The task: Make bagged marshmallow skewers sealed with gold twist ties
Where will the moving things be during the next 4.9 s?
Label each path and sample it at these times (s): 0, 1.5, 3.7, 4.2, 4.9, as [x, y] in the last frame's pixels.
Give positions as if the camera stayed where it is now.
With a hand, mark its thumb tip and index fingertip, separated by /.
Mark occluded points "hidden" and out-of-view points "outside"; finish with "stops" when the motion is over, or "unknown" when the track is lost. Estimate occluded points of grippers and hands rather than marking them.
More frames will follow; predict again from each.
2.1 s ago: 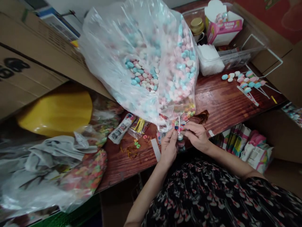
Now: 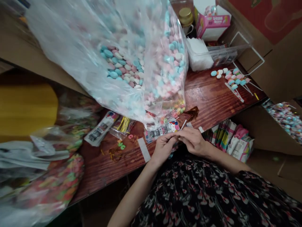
marshmallow skewer: [175, 145] [174, 135] [175, 168] [111, 199] hidden
printed clear candy bag: [175, 146] [174, 136] [175, 169] [111, 200] hidden
gold twist tie: [178, 136] [171, 131] hidden [120, 192] hidden
left hand: [179, 136]/[181, 137] [176, 137]/[177, 136] [167, 146]/[151, 129] [115, 199]/[110, 192] [164, 138]/[166, 132]
right hand: [182, 140]/[175, 138] [176, 136]/[178, 137] [174, 150]/[173, 147] [119, 192]/[118, 191] [208, 118]/[204, 117]

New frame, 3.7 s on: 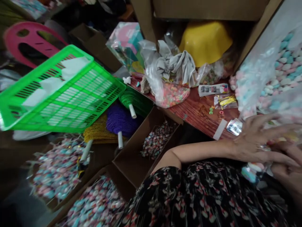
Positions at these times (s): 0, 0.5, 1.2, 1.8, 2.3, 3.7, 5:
marshmallow skewer: [255, 170] [203, 130] hidden hidden hidden hidden hidden
printed clear candy bag: [254, 171] [203, 130] hidden hidden hidden hidden hidden
marshmallow skewer: outside outside outside outside outside [281, 155] [269, 145]
printed clear candy bag: [235, 127] [235, 127] [235, 127] [235, 127] [240, 133] [242, 132] [243, 134]
left hand: [287, 155]/[294, 129] [194, 130]/[201, 125] [249, 139]/[255, 137] [251, 136]/[256, 137] [244, 133]/[248, 132] [254, 133]/[248, 132] [251, 135]/[250, 134]
right hand: [269, 160]/[270, 157] [218, 134]/[214, 132] outside outside outside outside/[297, 171] [298, 170]/[286, 160]

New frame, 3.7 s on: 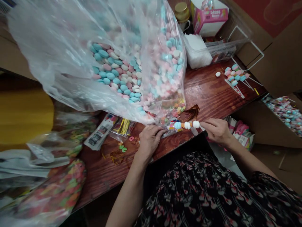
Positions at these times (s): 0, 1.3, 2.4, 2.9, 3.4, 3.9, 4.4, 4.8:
marshmallow skewer: [187, 125] [177, 129] [176, 129] [179, 132] [178, 127] [175, 129] [176, 133] [175, 134]
printed clear candy bag: [168, 129] [169, 129] [169, 129] [171, 129] [169, 129] [170, 130] [173, 135] [172, 135]
left hand: [165, 130]/[164, 131] [165, 134]/[165, 132] [165, 134]/[165, 133] [165, 133]/[165, 133] [165, 134]/[165, 133] [169, 135]/[168, 124] [184, 141]/[177, 137] [184, 142]/[177, 134]
right hand: [206, 126]/[199, 125] [197, 127]/[190, 128] [194, 129]/[190, 130] [198, 138]/[193, 138] [195, 123]/[191, 125] [193, 126]/[188, 128] [192, 127]/[186, 130] [192, 128]/[188, 131]

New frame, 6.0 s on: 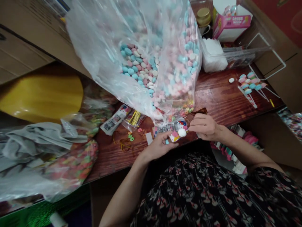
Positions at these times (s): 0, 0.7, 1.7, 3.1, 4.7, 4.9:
printed clear candy bag: [173, 138] [175, 140] [177, 142] [179, 137] [176, 134] [177, 137]
left hand: [178, 144]/[180, 140] [182, 147]/[179, 144] [186, 148]/[181, 145] [175, 134]/[175, 132] [176, 130]/[180, 130] [176, 129]/[179, 128]
right hand: [194, 129]/[188, 133] [194, 131]/[189, 135] [189, 137]/[188, 142] [179, 125]/[180, 129] [177, 126]/[173, 127] [179, 123]/[174, 123]

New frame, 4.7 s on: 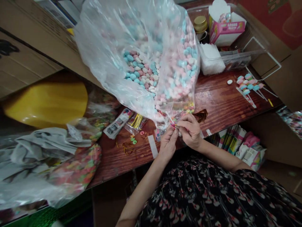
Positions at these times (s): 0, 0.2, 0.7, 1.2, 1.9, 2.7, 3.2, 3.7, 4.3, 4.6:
marshmallow skewer: [178, 134] [179, 136] [179, 155] [173, 145] [182, 141] [178, 139] [177, 141] [179, 138] [178, 138] [180, 139]
printed clear candy bag: [178, 135] [179, 137] [178, 157] [173, 146] [181, 142] [177, 140] [177, 143] [179, 140] [177, 140] [180, 141]
gold twist tie: hidden hidden hidden hidden hidden hidden [195, 116] [181, 128] [181, 130] [183, 132]
left hand: [178, 131]/[181, 131] [178, 130]/[180, 129] [187, 142]/[187, 149] [179, 143]/[180, 147] [185, 140]/[186, 145] [181, 132]/[180, 131] [182, 133]/[181, 132] unknown
right hand: [179, 126]/[175, 128] [180, 124]/[176, 124] [189, 139]/[186, 140] [183, 141]/[178, 140] [195, 130]/[194, 129] [200, 120]/[198, 122] [199, 119]/[198, 121] [183, 126]/[178, 128] [185, 131]/[183, 125] [185, 133]/[186, 135]

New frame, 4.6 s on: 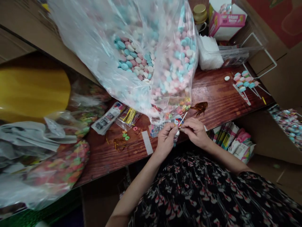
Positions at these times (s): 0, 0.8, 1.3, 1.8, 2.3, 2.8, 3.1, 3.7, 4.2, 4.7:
marshmallow skewer: [176, 135] [176, 153] [173, 157] [185, 138] [181, 127] [145, 171] [119, 206] hidden hidden hidden
printed clear candy bag: [176, 137] [175, 153] [172, 157] [186, 139] [181, 128] [144, 172] [118, 208] hidden hidden hidden
gold twist tie: [179, 128] [187, 147] [183, 153] [180, 124] [183, 118] [150, 166] [120, 199] hidden hidden hidden
left hand: [178, 128]/[178, 133] [187, 150]/[186, 152] [185, 159]/[182, 159] [195, 168]/[192, 155] [184, 132]/[184, 118] [143, 173]/[147, 166] [119, 207]/[122, 201] [169, 129]/[171, 128] stops
right hand: [182, 129]/[183, 131] [192, 150]/[185, 150] [186, 156]/[185, 153] [184, 128]/[185, 130] [187, 125]/[186, 129] [165, 154]/[163, 154] [179, 138]/[175, 141] [221, 114]/[217, 115] [244, 94]/[244, 94] [247, 98]/[244, 97]

